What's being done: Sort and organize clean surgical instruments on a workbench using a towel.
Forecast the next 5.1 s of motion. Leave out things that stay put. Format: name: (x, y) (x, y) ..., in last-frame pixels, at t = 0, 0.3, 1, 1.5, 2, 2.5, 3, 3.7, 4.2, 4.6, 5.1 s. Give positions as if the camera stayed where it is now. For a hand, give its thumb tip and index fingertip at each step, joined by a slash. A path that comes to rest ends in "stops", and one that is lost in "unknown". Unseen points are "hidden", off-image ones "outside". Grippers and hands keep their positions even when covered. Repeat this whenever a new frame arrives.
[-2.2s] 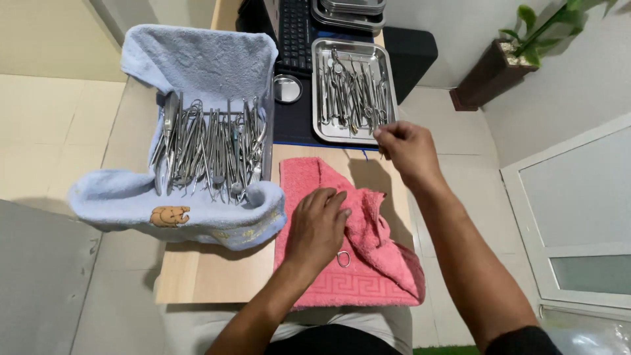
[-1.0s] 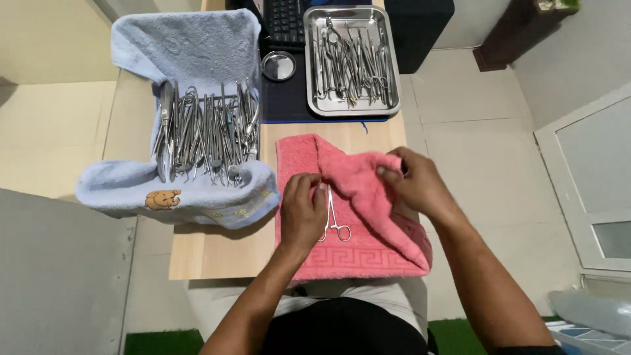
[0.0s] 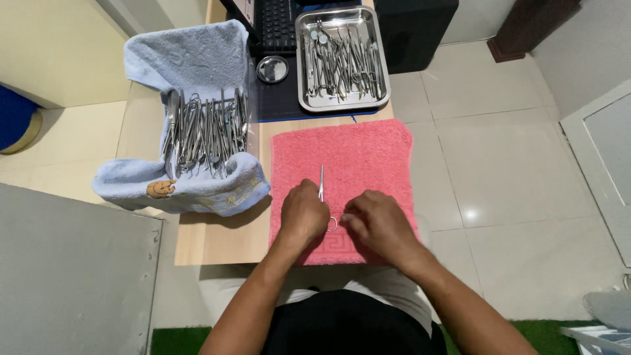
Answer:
pink towel: (343, 187) (343, 187) (343, 187) (343, 187) (343, 187) (348, 202) (341, 208) (347, 208) (350, 203) (341, 205) (350, 195)
steel ring-handled forceps: (322, 199) (322, 185) (337, 174) (342, 175) (335, 179) (342, 188) (356, 205) (358, 208) (356, 218) (346, 202) (333, 182)
left hand: (319, 202)/(311, 195) (325, 193)/(320, 185) (345, 178)/(346, 176) (346, 194)/(347, 169) (330, 195)/(335, 175) (339, 189)/(348, 186) (350, 197)/(348, 201) (355, 204)/(357, 201) (355, 219)/(359, 218) (337, 189)/(341, 185) (333, 181)/(339, 180)
right hand: (346, 215)/(350, 209) (338, 225)/(343, 212) (348, 208)/(360, 180) (344, 211)/(356, 192) (361, 198)/(364, 179) (403, 165)/(397, 175) (363, 195)/(355, 179) (379, 172)/(366, 164) (376, 170)/(371, 163) (365, 191)/(347, 171) (395, 160)/(391, 152)

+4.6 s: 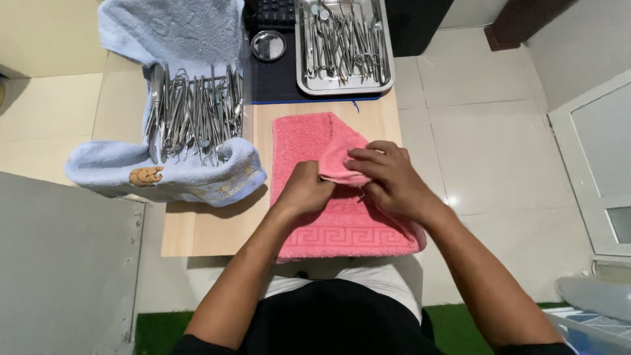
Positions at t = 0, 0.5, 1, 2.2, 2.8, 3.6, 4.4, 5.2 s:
pink towel: (345, 195) (353, 184) (343, 195) (348, 193) (347, 192) (348, 196) (348, 199) (357, 206)
steel ring-handled forceps: (349, 191) (337, 170) (317, 144) (337, 150) (331, 138) (351, 153) (370, 153) (363, 140)
left hand: (338, 176)/(343, 172) (334, 168)/(339, 166) (319, 144)/(322, 141) (343, 147)/(341, 145) (340, 134)/(334, 136) (353, 147)/(353, 137) (325, 158)/(322, 145) (354, 169)/(356, 162)
right hand: (369, 180)/(351, 159) (401, 147)/(397, 139) (380, 189)/(362, 164) (378, 197)/(370, 180) (364, 197)/(353, 174) (380, 178)/(368, 158) (375, 171)/(371, 147) (374, 172)/(365, 157)

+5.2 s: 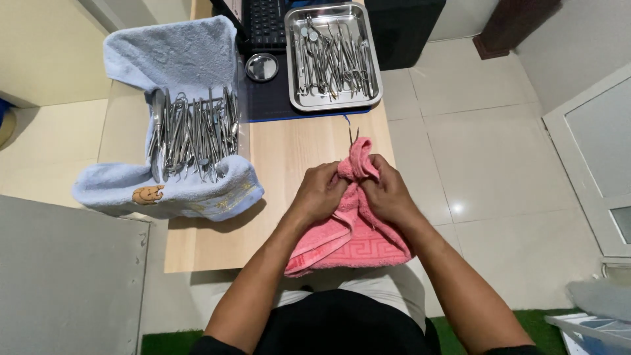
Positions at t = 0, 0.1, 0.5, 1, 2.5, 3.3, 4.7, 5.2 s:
pink towel: (351, 217) (353, 219) (352, 217) (354, 214) (356, 213) (353, 221) (359, 210) (350, 202)
left hand: (347, 181)/(349, 173) (349, 181)/(350, 172) (355, 184)/(354, 173) (345, 174)/(346, 165) (345, 177)/(350, 164) (347, 179)/(352, 162) (329, 169)/(296, 138) (291, 144)/(287, 141)
right hand: (367, 183)/(357, 169) (364, 180)/(359, 169) (364, 178)/(360, 167) (365, 189)/(357, 164) (373, 166)/(366, 161) (364, 186)/(351, 149) (387, 148)/(391, 129) (385, 131)/(395, 126)

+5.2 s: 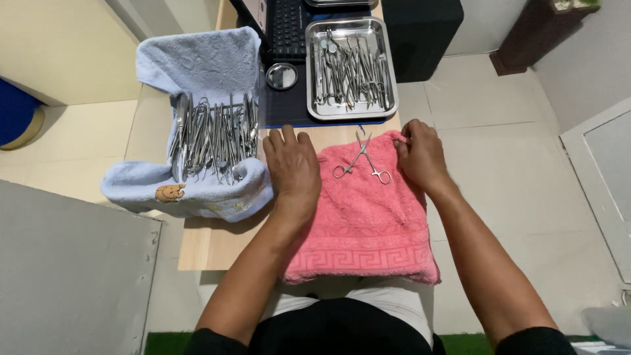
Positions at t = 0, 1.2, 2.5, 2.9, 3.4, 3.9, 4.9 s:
steel ring-handled forceps: (363, 159) (357, 135) (350, 141) (351, 141) (349, 140) (342, 100) (299, 78)
left hand: (305, 150)/(301, 147) (341, 155)/(340, 157) (351, 174)/(358, 162) (352, 173)/(359, 162) (351, 172)/(358, 160) (332, 177)/(326, 152) (341, 204)/(325, 164)
right hand: (397, 141)/(407, 136) (382, 154)/(380, 149) (356, 176)/(364, 154) (359, 177)/(365, 158) (358, 175)/(363, 157) (343, 117)/(356, 108) (313, 88)/(322, 81)

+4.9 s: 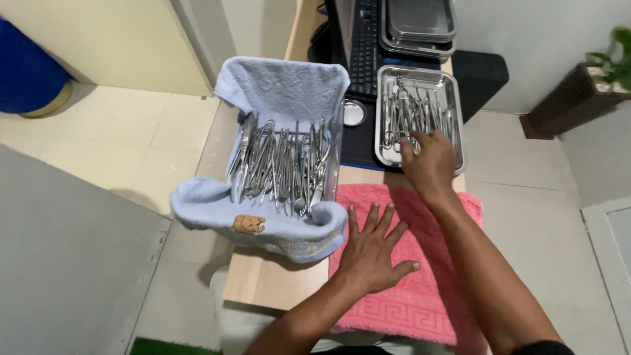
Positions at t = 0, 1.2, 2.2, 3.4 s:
left hand: (417, 265)/(402, 218) (295, 174)/(275, 167) (284, 162)/(280, 165) (291, 147)/(282, 139)
right hand: (405, 140)/(413, 135) (337, 211)/(328, 204) (337, 208)/(329, 202) (340, 213)/(330, 206)

